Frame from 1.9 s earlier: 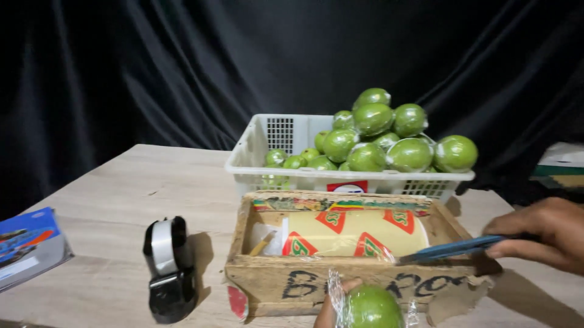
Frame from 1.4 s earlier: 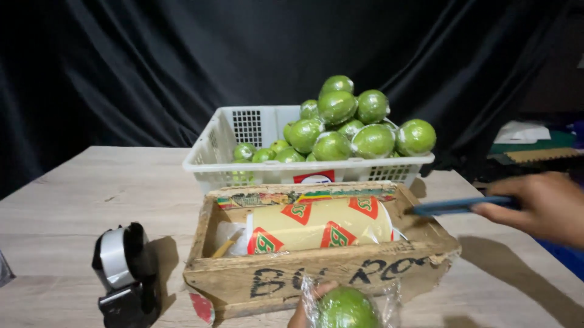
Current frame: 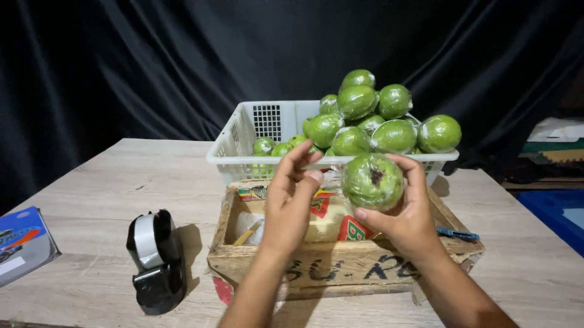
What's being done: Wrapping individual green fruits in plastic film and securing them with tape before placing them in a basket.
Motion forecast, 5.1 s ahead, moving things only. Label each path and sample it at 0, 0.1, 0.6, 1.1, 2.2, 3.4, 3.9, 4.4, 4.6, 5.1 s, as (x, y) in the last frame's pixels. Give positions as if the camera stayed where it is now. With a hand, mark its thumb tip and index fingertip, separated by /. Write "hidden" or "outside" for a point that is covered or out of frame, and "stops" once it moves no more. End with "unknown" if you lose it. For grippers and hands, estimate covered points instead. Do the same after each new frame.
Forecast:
green fruit in plastic film: (372, 182) (371, 186) (361, 201) (360, 195) (357, 203) (352, 191) (350, 200) (354, 207) (371, 226) (376, 251)
left hand: (326, 182)/(316, 147) (345, 203)/(329, 140) (342, 190)/(348, 178) (347, 166)/(349, 166) (336, 182)/(353, 179) (315, 155)/(323, 149) (318, 174)/(319, 166) (333, 180)/(340, 172) (340, 180)/(357, 171) (363, 199)/(364, 187)
right hand: (354, 216)/(388, 158) (354, 219)/(387, 160) (340, 234)/(368, 173) (347, 227)/(370, 177) (343, 231)/(360, 184) (336, 227)/(374, 164) (329, 235)/(363, 172) (358, 228)/(366, 184) (364, 225)/(368, 183) (367, 224)/(338, 198)

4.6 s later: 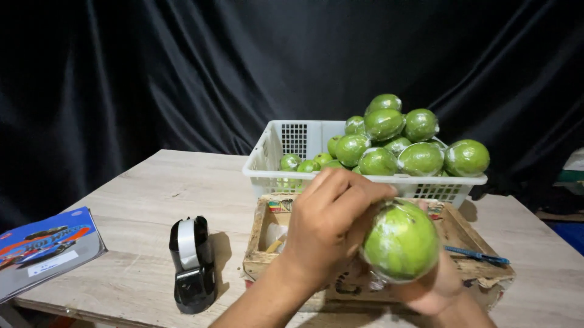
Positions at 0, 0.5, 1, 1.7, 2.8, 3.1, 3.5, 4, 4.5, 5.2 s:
green fruit in plastic film: (400, 241) (405, 264) (415, 283) (378, 251) (268, 281) (177, 240) (148, 194) (175, 198) stops
left hand: (374, 194)/(390, 187) (395, 212)/(396, 202) (398, 231)/(400, 219) (340, 239)/(354, 230) (245, 316)/(271, 246) (171, 272)/(173, 227) (162, 201)/(136, 198) (189, 202)/(158, 200) stops
right hand: (391, 241)/(395, 201) (396, 238)/(366, 213) (434, 253)/(383, 218) (369, 294)/(398, 223) (271, 323)/(282, 255) (242, 248)/(236, 222) (185, 241)/(189, 244) (177, 244)/(195, 230) (205, 295)/(208, 289) (210, 317)/(207, 324)

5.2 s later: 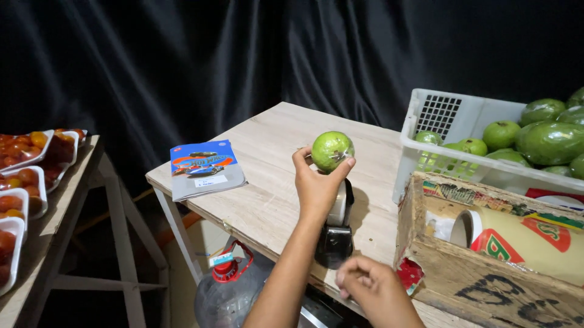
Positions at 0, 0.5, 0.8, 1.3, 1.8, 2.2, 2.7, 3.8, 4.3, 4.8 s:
green fruit in plastic film: (333, 152) (377, 164) (455, 209) (506, 237) (518, 244) (515, 242) (550, 259) outside outside outside
left hand: (350, 161)/(315, 150) (403, 184)/(368, 134) (488, 248)/(454, 179) (547, 292)/(507, 202) (535, 275)/(524, 199) (554, 272)/(519, 198) (580, 280)/(547, 210) outside outside outside
right hand: (343, 276)/(340, 282) (459, 278)/(438, 272) (533, 259)/(502, 199) (539, 272)/(514, 189) (559, 273)/(510, 193) (543, 271)/(510, 191) outside/(532, 198) (568, 272)/outside (566, 267)/outside (562, 274)/outside

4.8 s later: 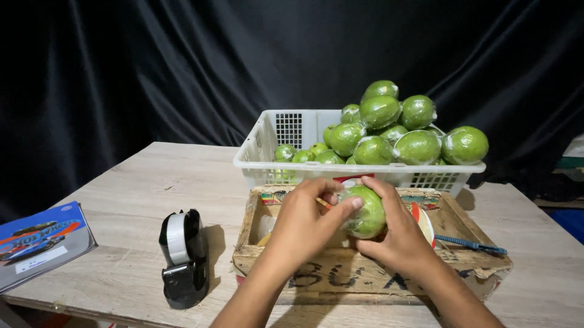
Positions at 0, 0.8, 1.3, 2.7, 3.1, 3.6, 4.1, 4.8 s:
green fruit in plastic film: (361, 212) (365, 210) (372, 209) (366, 255) (359, 265) (353, 265) (355, 275) (349, 308)
left hand: (356, 199)/(345, 189) (346, 220)/(354, 186) (350, 206)/(365, 197) (331, 220)/(332, 219) (324, 223)/(330, 219) (325, 223)/(331, 214) (339, 235)/(344, 223) (351, 273)/(346, 264)
right hand: (357, 244)/(363, 180) (358, 239)/(365, 181) (353, 242)/(372, 181) (344, 282)/(374, 220) (371, 284)/(356, 255) (385, 257)/(344, 249) (344, 313)/(361, 251) (379, 260)/(333, 251)

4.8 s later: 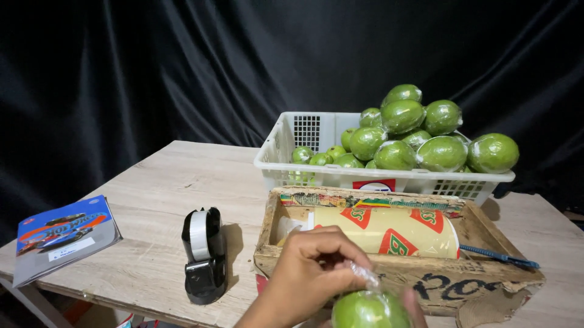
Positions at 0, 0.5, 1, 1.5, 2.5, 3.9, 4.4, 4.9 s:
green fruit in plastic film: (370, 313) (365, 281) (308, 268) (215, 274) (196, 180) (201, 186) (194, 178) (269, 210)
left hand: (375, 277)/(370, 268) (339, 288)/(349, 264) (293, 297)/(293, 278) (199, 305)/(214, 248) (206, 185)/(180, 179) (218, 191)/(188, 184) (202, 187)/(182, 158) (264, 222)/(260, 182)
right hand: (401, 266)/(352, 254) (358, 301)/(377, 252) (312, 296)/(335, 236) (232, 261)/(226, 227) (196, 237)/(219, 229) (220, 298)/(214, 305) (260, 245)/(256, 254) (286, 223)/(297, 239)

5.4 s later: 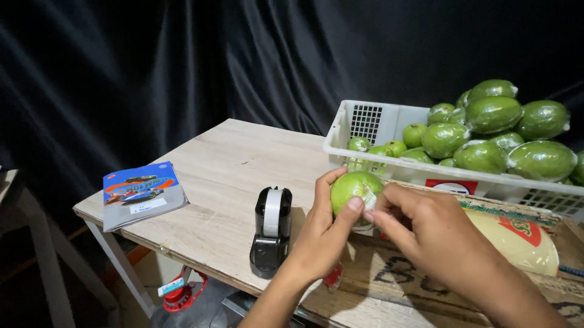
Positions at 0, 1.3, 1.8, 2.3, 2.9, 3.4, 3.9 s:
green fruit in plastic film: (357, 197) (420, 198) (422, 194) (517, 124) (511, 129) stops
left hand: (357, 200)/(348, 172) (403, 196)/(403, 178) (400, 197)/(412, 188) (517, 137)/(503, 104) (439, 131)/(434, 120) (353, 147)/(362, 143) (356, 163)/(359, 158)
right hand: (372, 216)/(386, 224) (415, 227)/(459, 211) (435, 215)/(424, 173) (513, 157)/(514, 104) (501, 156)/(525, 82) (374, 142)/(374, 129) (373, 177)/(366, 153)

